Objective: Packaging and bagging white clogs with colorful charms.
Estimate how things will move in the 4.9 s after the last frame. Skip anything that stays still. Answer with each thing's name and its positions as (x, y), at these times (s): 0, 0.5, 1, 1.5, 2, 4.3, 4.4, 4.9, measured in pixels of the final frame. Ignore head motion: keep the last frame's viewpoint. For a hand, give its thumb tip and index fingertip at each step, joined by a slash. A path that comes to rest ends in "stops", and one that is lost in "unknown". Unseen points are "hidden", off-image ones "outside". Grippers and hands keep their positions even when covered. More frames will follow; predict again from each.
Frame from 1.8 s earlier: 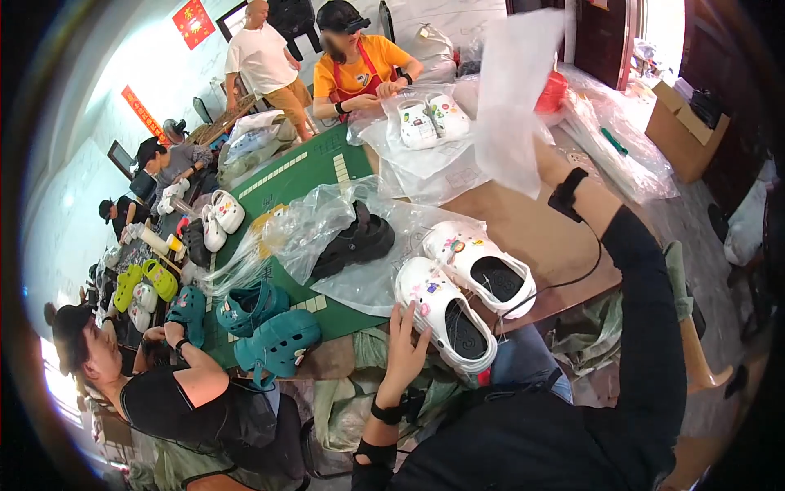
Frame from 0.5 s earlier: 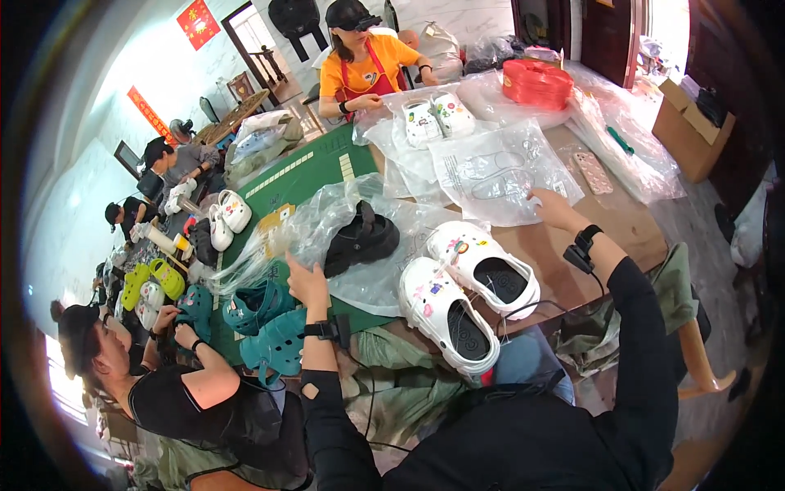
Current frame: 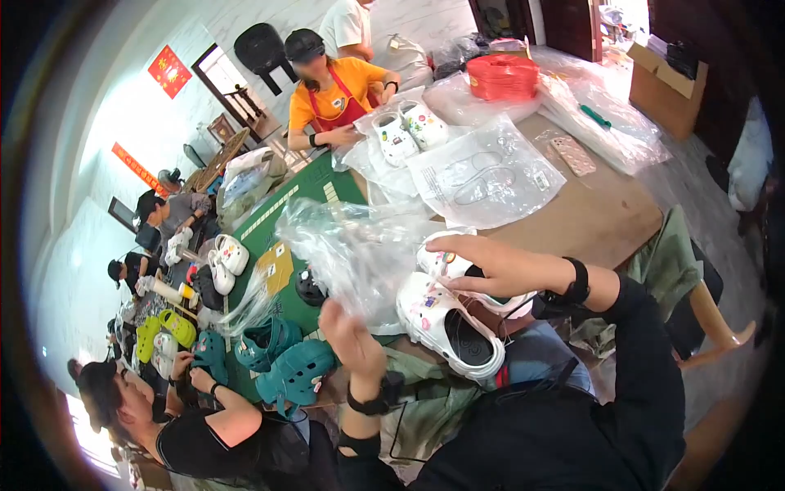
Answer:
crumpled clear plastic bag: (356, 255) (451, 274) (455, 289) (446, 285) (434, 297) (431, 299) (430, 299) (447, 298)
left hand: (358, 320)/(351, 314) (383, 340)/(379, 330) (380, 340)/(367, 310) (356, 326)/(359, 320) (364, 339)/(348, 316) (345, 335)/(336, 321) (348, 338)/(340, 323) (376, 333)/(401, 315)
right hand: (457, 283)/(437, 247) (534, 251)/(524, 243) (544, 233)/(535, 242) (554, 216)/(544, 223) (512, 233)/(513, 190) (529, 253)/(530, 239) (530, 253)/(533, 234) (466, 351)/(424, 328)

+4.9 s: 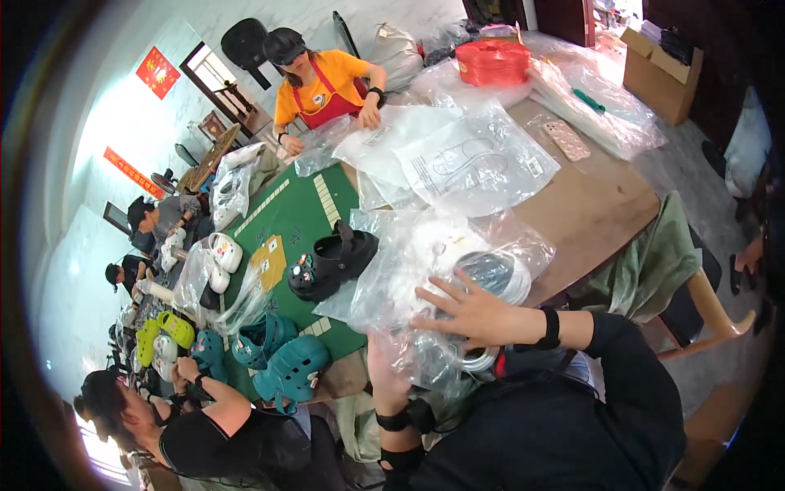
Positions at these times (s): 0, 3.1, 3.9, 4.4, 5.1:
black clog with charms: (332, 263) (332, 263) (343, 253) (312, 226) (303, 285)
right hand: (461, 342)/(416, 320) (482, 303)/(468, 289) (486, 304)/(472, 293) (481, 311)/(467, 297) (496, 300)/(482, 287)

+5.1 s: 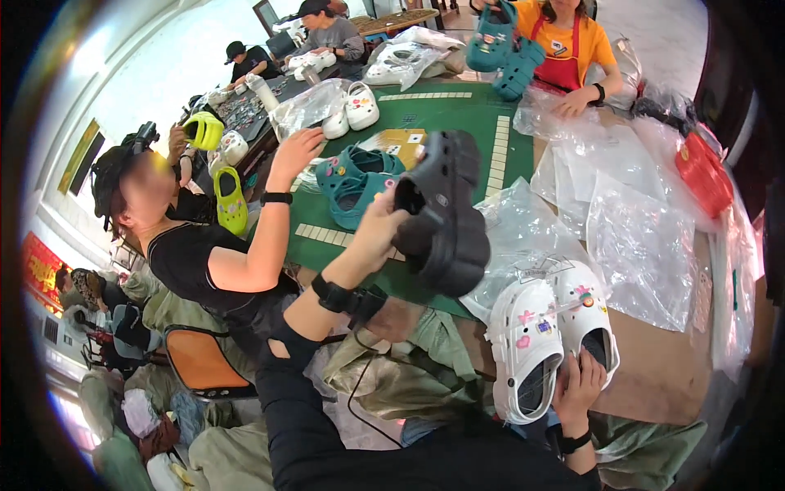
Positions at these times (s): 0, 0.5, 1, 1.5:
black clog with charms: (439, 211) (327, 139) (330, 146) (330, 146)
left hand: (411, 218)/(419, 184) (308, 155)/(306, 149) (381, 195)/(365, 171) (385, 172)/(359, 167)

